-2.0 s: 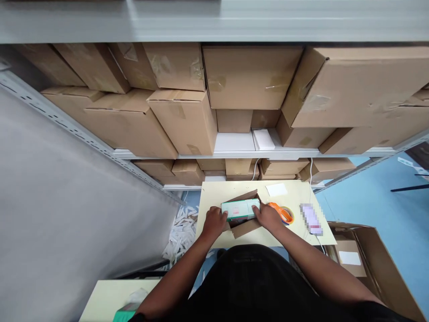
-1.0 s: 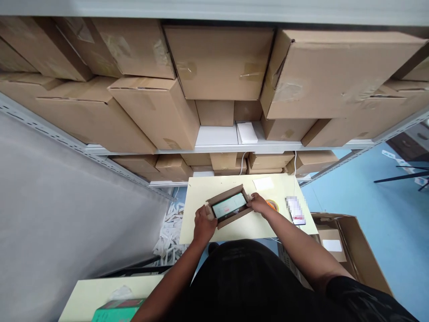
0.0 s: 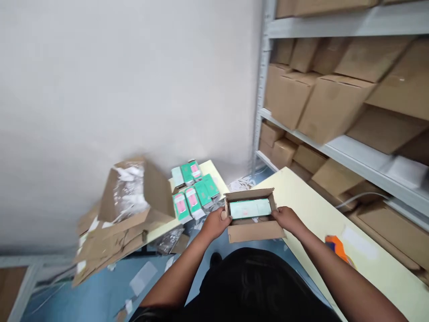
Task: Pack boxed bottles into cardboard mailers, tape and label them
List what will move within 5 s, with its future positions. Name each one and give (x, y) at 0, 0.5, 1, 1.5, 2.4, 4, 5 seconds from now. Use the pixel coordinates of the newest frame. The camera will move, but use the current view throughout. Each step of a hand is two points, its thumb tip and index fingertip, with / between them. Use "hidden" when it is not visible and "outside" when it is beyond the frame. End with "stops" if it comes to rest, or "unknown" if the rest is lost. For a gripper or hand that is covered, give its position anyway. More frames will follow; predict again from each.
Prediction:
mint green product box: (250, 208) (189, 222) (181, 219) (185, 218) (194, 215) hidden hidden
small cardboard mailer box: (252, 217) (192, 232) (182, 228) (188, 225) (190, 232) hidden (288, 208)
piece of clear bubble wrap: (129, 199) (129, 199) (133, 201) (128, 204) (177, 229) hidden (293, 204)
left hand: (230, 216)/(230, 211) (131, 210)/(134, 198) (139, 211)/(140, 205) (127, 203)/(129, 199) (179, 234)/(189, 228) unknown
right hand: (273, 212)/(276, 220) (211, 216)/(213, 226) (199, 215)/(201, 224) (204, 212)/(207, 220) (207, 216)/(210, 223) unknown

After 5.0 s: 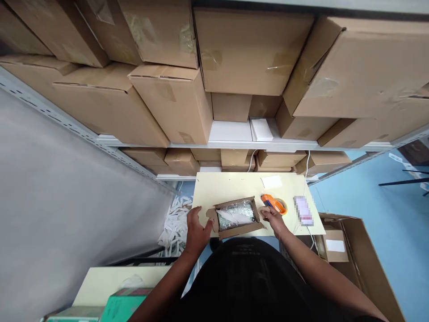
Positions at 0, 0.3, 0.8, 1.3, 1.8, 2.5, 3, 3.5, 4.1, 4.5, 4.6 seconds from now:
small cardboard mailer box: (237, 217) (239, 217) (239, 218) (240, 216) (239, 215) (238, 216) (235, 223) (233, 226) (236, 221) (241, 220) (242, 219)
orange and blue tape dispenser: (273, 204) (273, 204) (273, 204) (273, 204) (274, 204) (267, 202) (239, 213) (234, 218) (240, 214) stops
left hand: (211, 219)/(206, 208) (226, 224)/(226, 217) (221, 216)/(223, 214) (226, 222)/(227, 214) (229, 224)/(233, 216) (234, 223)/(236, 221) (223, 218)/(227, 218) (220, 214)/(222, 220) (213, 217)/(215, 220) (233, 229)/(226, 208) (236, 229)/(228, 207)
right hand: (262, 211)/(260, 210) (260, 219)/(253, 213) (256, 220)/(254, 218) (255, 218)/(258, 210) (271, 210)/(274, 204) (267, 202)/(269, 206) (239, 213)/(245, 214) (233, 219)/(240, 217) (241, 214)/(247, 211) (240, 212)/(248, 209) (239, 211)/(248, 208)

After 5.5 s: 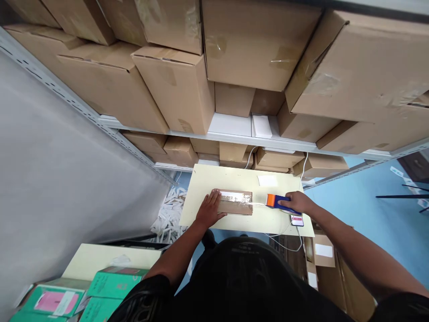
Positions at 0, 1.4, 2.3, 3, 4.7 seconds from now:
orange and blue tape dispenser: (280, 202) (268, 203) (269, 204) (287, 225) (251, 230)
right hand: (278, 200)/(287, 205) (254, 203)/(254, 206) (265, 210)/(265, 206) (285, 224)/(283, 231) (254, 222)/(247, 226)

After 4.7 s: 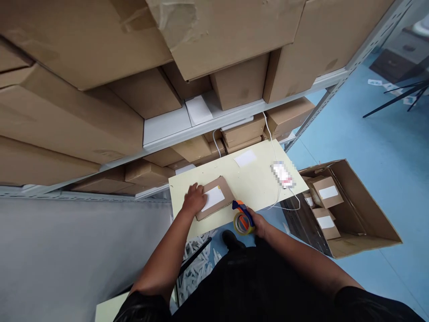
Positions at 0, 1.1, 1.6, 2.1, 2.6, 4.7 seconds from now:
orange and blue tape dispenser: (243, 217) (245, 223) (243, 205) (246, 201) (231, 185) (239, 214)
left hand: (205, 193)/(205, 187) (230, 211)/(215, 194) (235, 209)/(218, 194) unknown
right hand: (246, 206)/(241, 213) (248, 211)/(242, 220) (247, 195)/(240, 201) (245, 191)/(243, 198) (232, 175)/(231, 182) (242, 203)/(240, 211)

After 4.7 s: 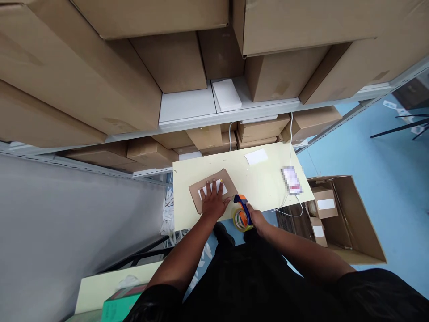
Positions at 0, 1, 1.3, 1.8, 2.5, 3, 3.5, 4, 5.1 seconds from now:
orange and blue tape dispenser: (243, 213) (244, 186) (244, 171) (182, 112) (185, 104) stops

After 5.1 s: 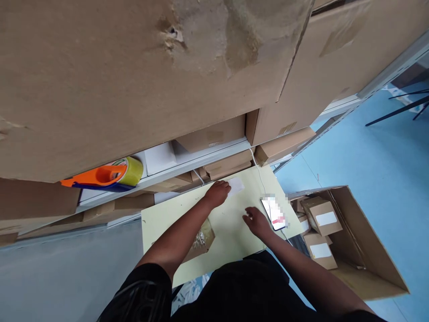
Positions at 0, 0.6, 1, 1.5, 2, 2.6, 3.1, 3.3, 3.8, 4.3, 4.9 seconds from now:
white shipping label: (234, 185) (239, 182) (247, 187) (248, 188) (240, 196) (227, 211) (162, 258) (141, 295) outside outside outside
left hand: (226, 192)/(228, 193) (233, 186)/(231, 175) (234, 195)/(237, 182) (237, 194)/(241, 182) (236, 194)/(240, 182) (203, 211)/(207, 218) outside/(135, 309) outside outside outside outside
right hand: (245, 215)/(244, 211) (245, 184)/(245, 187) (250, 191)/(250, 196) (251, 190)/(251, 198) unknown

